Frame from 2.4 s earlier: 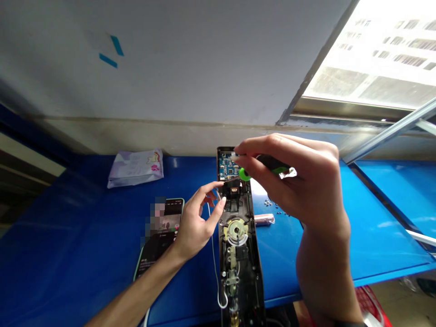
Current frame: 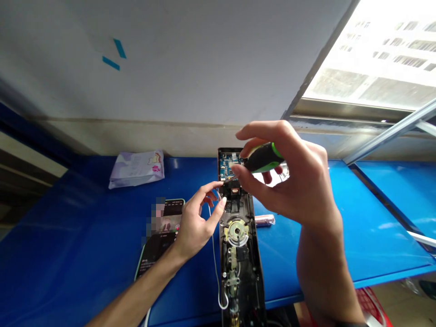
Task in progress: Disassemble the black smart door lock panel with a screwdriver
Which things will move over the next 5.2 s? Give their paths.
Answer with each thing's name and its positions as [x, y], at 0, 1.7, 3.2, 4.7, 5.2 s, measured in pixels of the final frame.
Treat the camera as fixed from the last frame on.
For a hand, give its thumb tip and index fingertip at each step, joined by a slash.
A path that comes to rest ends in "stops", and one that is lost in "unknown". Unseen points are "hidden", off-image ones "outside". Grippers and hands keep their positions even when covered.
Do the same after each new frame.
green and black screwdriver: [258, 161] [335, 173] [288, 217] [270, 251] [270, 251]
left hand: [223, 201]/[221, 185] [274, 188]/[275, 196] [257, 224]/[266, 195] [226, 203]/[224, 180] [222, 192]/[219, 169]
right hand: [243, 167]/[234, 147] [322, 176]/[313, 158] [281, 215]/[287, 218] [247, 192]/[243, 185] [248, 192]/[244, 186]

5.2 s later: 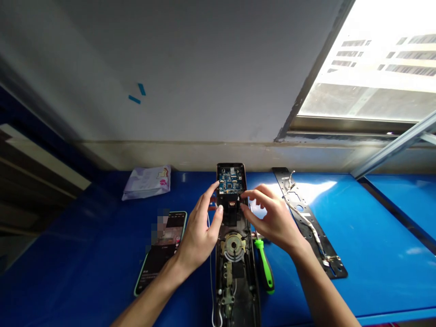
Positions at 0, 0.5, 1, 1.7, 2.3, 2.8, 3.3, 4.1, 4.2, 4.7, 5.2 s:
black plastic bracket: [232, 212] [232, 210] [234, 211] [304, 230] [292, 236] [295, 241] stops
small copper-colored sensor module: [232, 203] [232, 203] [232, 203] [232, 203] [232, 203] [232, 203] [232, 203] [232, 212] [232, 212] [272, 196] [267, 204]
left hand: [220, 205]/[218, 183] [222, 213]/[223, 190] [226, 215]/[228, 192] [288, 227]/[287, 224] [286, 243]/[280, 242] [278, 227]/[281, 222] [229, 213]/[231, 192] [226, 217]/[233, 193] [226, 217]/[233, 193] [256, 217]/[264, 200] [267, 222]/[270, 213]
right hand: [245, 205]/[241, 199] [232, 213]/[236, 217] [237, 210]/[235, 214] [305, 224]/[304, 231] [299, 235]/[299, 242] [288, 224]/[284, 226] [245, 206]/[235, 204] [234, 211]/[231, 218] [237, 212]/[234, 219] [268, 196]/[270, 193] [259, 205]/[257, 199]

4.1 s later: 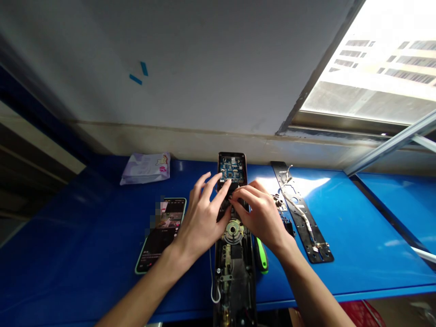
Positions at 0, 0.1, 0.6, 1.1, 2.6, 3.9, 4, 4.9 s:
green and black screwdriver: [261, 251] [261, 251] [261, 251] [261, 251] [279, 201] [276, 151] [276, 152] [277, 155]
small copper-colored sensor module: [232, 199] [232, 199] [269, 187] [262, 195] [264, 200] stops
left hand: [225, 204]/[233, 182] [226, 203]/[234, 181] [256, 204]/[263, 189] [264, 210]/[267, 202] [224, 188]/[225, 167] [217, 196]/[226, 181] [217, 197]/[226, 182] [223, 192]/[226, 174]
right hand: [234, 199]/[231, 205] [237, 199]/[234, 205] [267, 186]/[268, 184] [256, 196]/[255, 190] [271, 202]/[273, 203] [265, 158]/[270, 141] [266, 159]/[270, 143] [266, 155]/[255, 136]

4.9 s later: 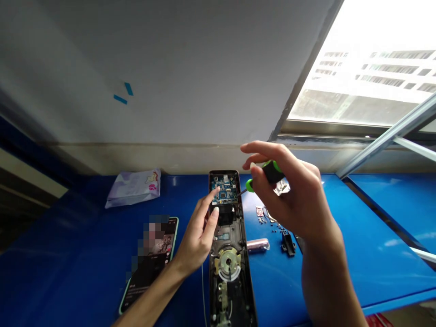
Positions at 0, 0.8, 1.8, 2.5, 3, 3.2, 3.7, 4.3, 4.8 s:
green and black screwdriver: [264, 177] [275, 179] [267, 181] [261, 183] [259, 188] [260, 188] [259, 184] [260, 184] [257, 182]
right hand: [255, 173]/[242, 155] [254, 173]/[255, 169] [252, 173]/[249, 168] [257, 181]/[246, 163] [253, 182]/[246, 164] [254, 181]/[248, 168] [263, 181]/[245, 160] [250, 184]/[250, 167] [251, 180]/[250, 163]

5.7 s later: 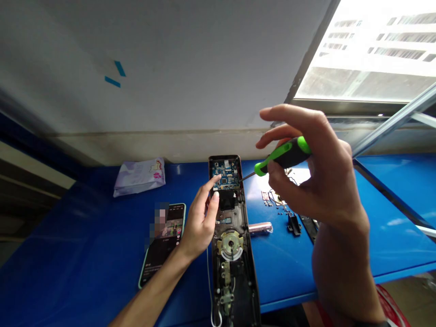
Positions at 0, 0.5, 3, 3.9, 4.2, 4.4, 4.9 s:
green and black screwdriver: [277, 159] [279, 157] [341, 162] [234, 149] [218, 152] [217, 154] [237, 160]
left hand: [217, 195]/[220, 178] [219, 195]/[219, 176] [268, 194]/[268, 205] [209, 199]/[213, 180] [212, 204]/[215, 183] [213, 204]/[214, 182] [217, 207]/[216, 184]
right hand: [271, 166]/[252, 126] [265, 160]/[255, 135] [330, 164]/[321, 146] [226, 161]/[227, 118] [212, 166]/[203, 124] [211, 165]/[202, 127] [207, 161]/[226, 157]

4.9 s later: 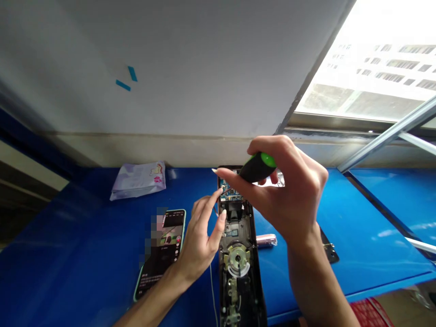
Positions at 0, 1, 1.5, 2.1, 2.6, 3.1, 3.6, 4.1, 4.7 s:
green and black screwdriver: [253, 170] [256, 174] [262, 172] [266, 175] [268, 176] [268, 176] [269, 175] [267, 177] [266, 179]
right hand: [223, 170]/[242, 167] [248, 178]/[235, 154] [242, 173]/[240, 161] [253, 175]/[242, 155] [258, 180]/[240, 149] [256, 176]/[241, 150] [255, 179]/[242, 147] [254, 186]/[243, 156] [244, 184]/[246, 172]

